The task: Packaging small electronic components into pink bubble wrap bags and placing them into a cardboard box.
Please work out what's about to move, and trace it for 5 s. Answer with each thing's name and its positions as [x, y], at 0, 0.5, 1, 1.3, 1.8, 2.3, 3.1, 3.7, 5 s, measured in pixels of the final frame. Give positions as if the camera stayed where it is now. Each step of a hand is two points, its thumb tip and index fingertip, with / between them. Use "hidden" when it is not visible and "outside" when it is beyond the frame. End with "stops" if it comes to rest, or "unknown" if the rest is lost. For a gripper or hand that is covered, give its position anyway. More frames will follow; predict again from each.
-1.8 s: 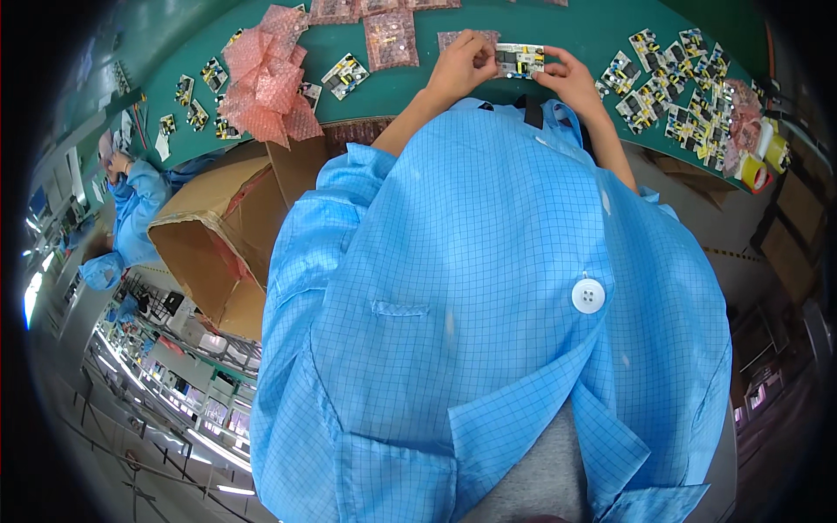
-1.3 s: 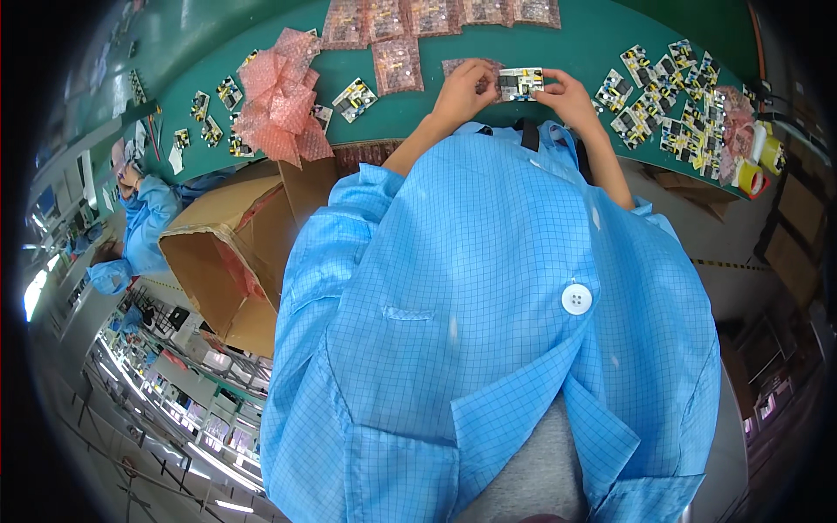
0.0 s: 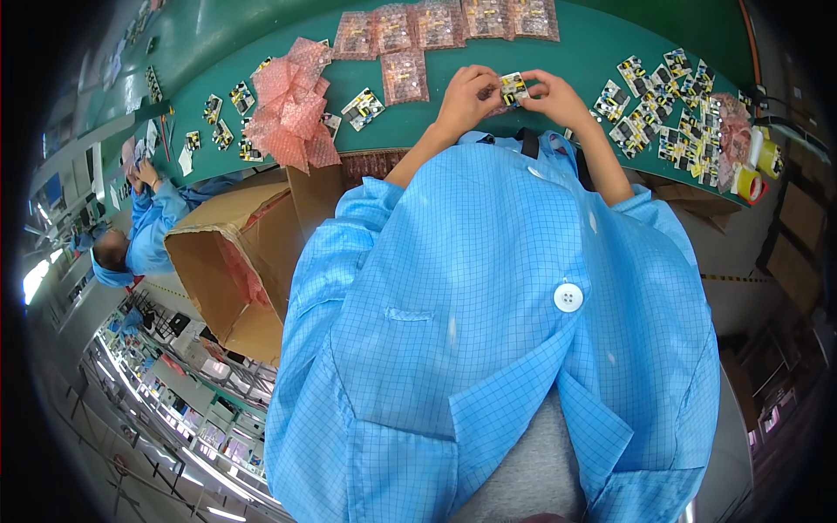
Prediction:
small circuit board: [510, 89] [511, 74] [500, 80] [489, 79] [476, 82] [468, 98] [463, 102] [468, 107] [451, 69]
pink bubble wrap bag: [487, 94] [490, 67] [495, 75] [486, 75] [472, 85] [464, 101] [459, 105] [464, 108] [450, 71]
left hand: [498, 93]/[497, 86] [500, 90]/[502, 82] [509, 92]/[509, 85] [500, 88]/[499, 78] [458, 81]/[439, 64] [469, 90]/[483, 85] [453, 106]/[463, 95] [459, 111]/[464, 100] [328, 108]/[297, 102]
right hand: [521, 101]/[520, 80] [524, 85]/[532, 75] [515, 87]/[518, 80] [505, 90]/[506, 79] [483, 85]/[482, 68] [485, 92]/[473, 81] [482, 96]/[475, 81] [489, 106]/[477, 97] [593, 108]/[608, 92]

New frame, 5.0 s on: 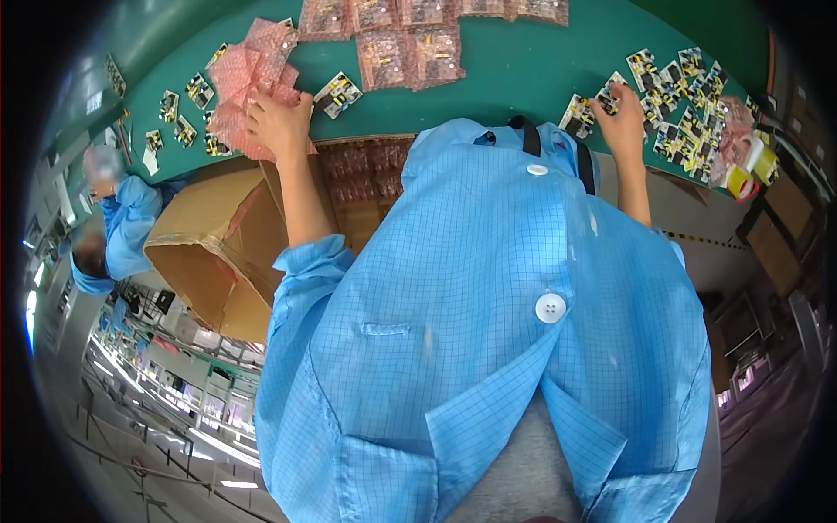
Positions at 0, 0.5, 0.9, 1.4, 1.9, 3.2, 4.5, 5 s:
small circuit board: [578, 116] [585, 113] [578, 111] [566, 104] [571, 102] [570, 34] [565, 69] [562, 78]
pink bubble wrap bag: [268, 105] [400, 58] [505, 67] [510, 65] [504, 65] [514, 65] [521, 74] [524, 66]
left hand: [298, 96]/[262, 95] [424, 76]/[421, 71] [513, 107]/[520, 83] [502, 91]/[516, 81] [528, 75]/[526, 70] stops
right hand: [593, 98]/[612, 83] [565, 115]/[610, 113] [552, 112]/[593, 101] [574, 107]/[576, 104] [578, 116]/[579, 104] [582, 52]/[575, 50] [578, 72]/[576, 66] [571, 86]/[569, 72]

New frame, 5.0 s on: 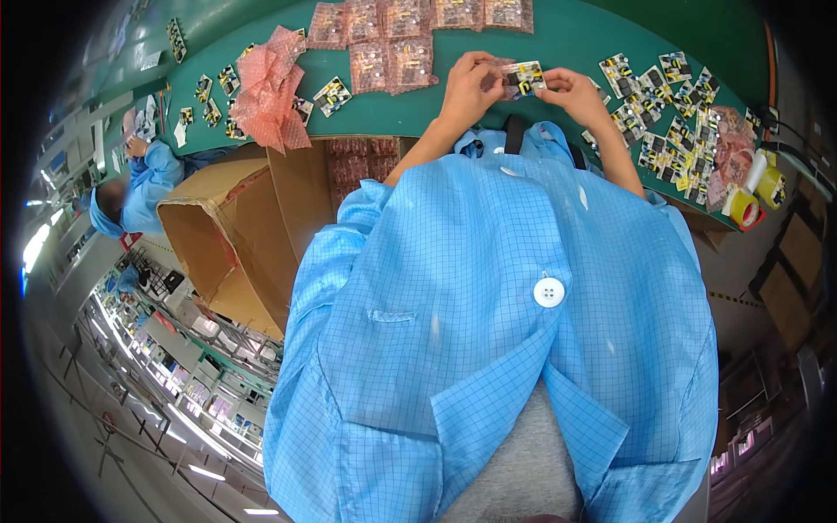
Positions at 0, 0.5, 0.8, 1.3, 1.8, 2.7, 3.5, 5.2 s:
small circuit board: [521, 80] [523, 78] [514, 77] [516, 77] [506, 83] [513, 81] [491, 107] [485, 109]
pink bubble wrap bag: [490, 73] [492, 70] [487, 66] [494, 71] [488, 77] [501, 74] [475, 106] [478, 110]
left hand: [499, 83]/[495, 76] [499, 83]/[498, 77] [494, 80]/[493, 74] [502, 86]/[500, 79] [500, 87]/[498, 79] [513, 95]/[510, 85] [479, 110]/[488, 92] [465, 105]/[471, 96]
right hand: [535, 90]/[537, 79] [537, 87]/[538, 87] [529, 85]/[531, 83] [528, 90]/[530, 86] [519, 97]/[521, 93] [523, 96]/[523, 85] [522, 126]/[510, 108] [510, 110]/[508, 99]

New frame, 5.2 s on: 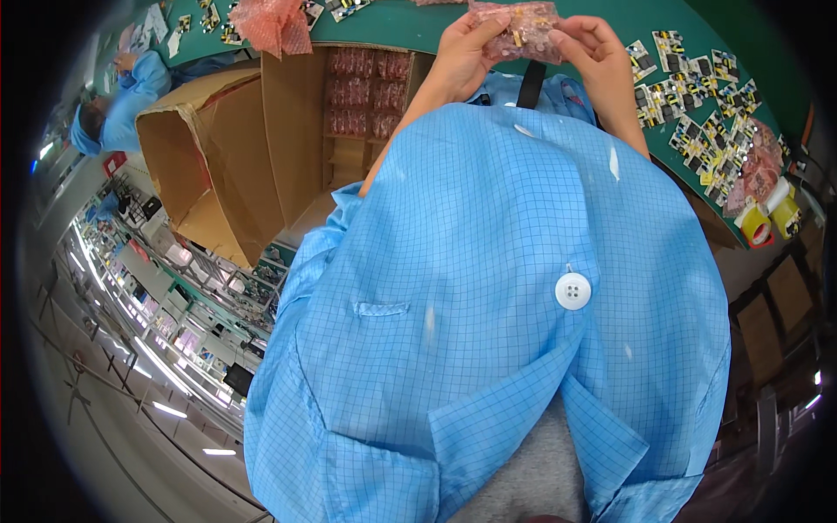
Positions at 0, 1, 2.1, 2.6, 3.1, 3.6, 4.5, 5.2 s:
small circuit board: [526, 33] [510, 7] outside stops
pink bubble wrap bag: [517, 31] [505, 6] outside stops
small circuit board: [638, 60] [638, 60] hidden [611, 36] [606, 32] [616, 37] [629, 45] [629, 44]
pink bubble wrap bag: hidden hidden [514, 5] [552, 22] [548, 12] [565, 16] [554, 12] [560, 18]
left hand: [504, 21]/[513, 15] [486, 6]/[488, 5] [519, 28]/[516, 18] [553, 62]/[577, 35] [573, 43]/[565, 7] [572, 19]/[565, 10] [573, 35]/[574, 18] [550, 33]/[563, 19]
right hand: [557, 36]/[556, 26] outside [585, 44]/[620, 20] [608, 60]/[623, 17] [595, 45]/[628, 20] [604, 58]/[632, 38] [628, 64]/[641, 54] [635, 65]/[644, 57]

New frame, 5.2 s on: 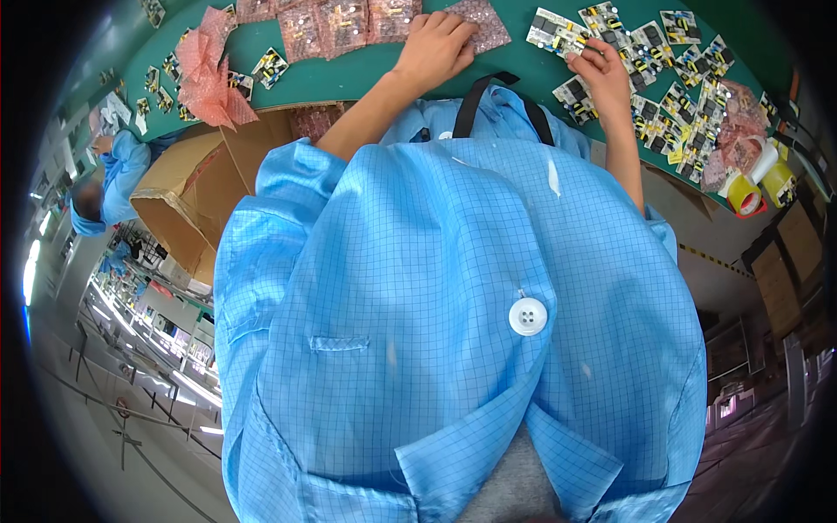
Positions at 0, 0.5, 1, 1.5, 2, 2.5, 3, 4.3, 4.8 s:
small circuit board: [558, 34] [544, 22] [525, 33] [519, 37] [520, 31] [515, 34] [512, 30] [473, 64] [472, 75]
pink bubble wrap bag: [473, 26] [472, 24] [464, 26] [480, 32] [484, 29] [485, 35] [474, 31] [441, 75] [442, 86]
left hand: [466, 46]/[477, 27] [488, 25]/[480, 21] [486, 35]/[484, 29] [493, 43]/[490, 34] [495, 40]/[494, 30] [495, 36]/[494, 24] [487, 27]/[483, 16] [447, 80]/[451, 59] [448, 87]/[454, 63]
right hand: [570, 57]/[582, 41] [558, 45]/[569, 24] [552, 50]/[552, 27] [544, 48]/[545, 29] [540, 45]/[546, 31] [529, 51]/[534, 39] [524, 39]/[520, 36] [514, 74]/[496, 50] [509, 91]/[483, 64]

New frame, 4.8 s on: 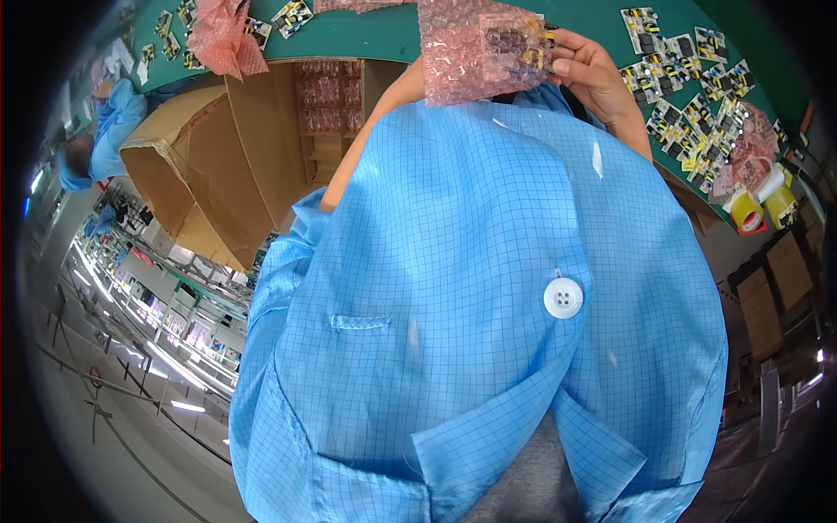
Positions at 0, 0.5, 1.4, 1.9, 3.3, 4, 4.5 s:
small circuit board: [514, 46] [516, 42] [484, 37] [480, 47] [498, 5] [523, 1] outside
pink bubble wrap bag: [481, 51] [494, 45] [470, 42] [470, 50] [496, 5] [522, 2] outside
left hand: [485, 55]/[492, 34] [503, 46]/[514, 29] [501, 51]/[503, 28] [417, 18]/[460, 19] outside [468, 4]/[471, 5] [313, 27]/outside
right hand: [555, 65]/[530, 36] [557, 54]/[528, 26] [528, 54]/[523, 39] [515, 49]/[514, 49] [501, 21]/outside outside outside

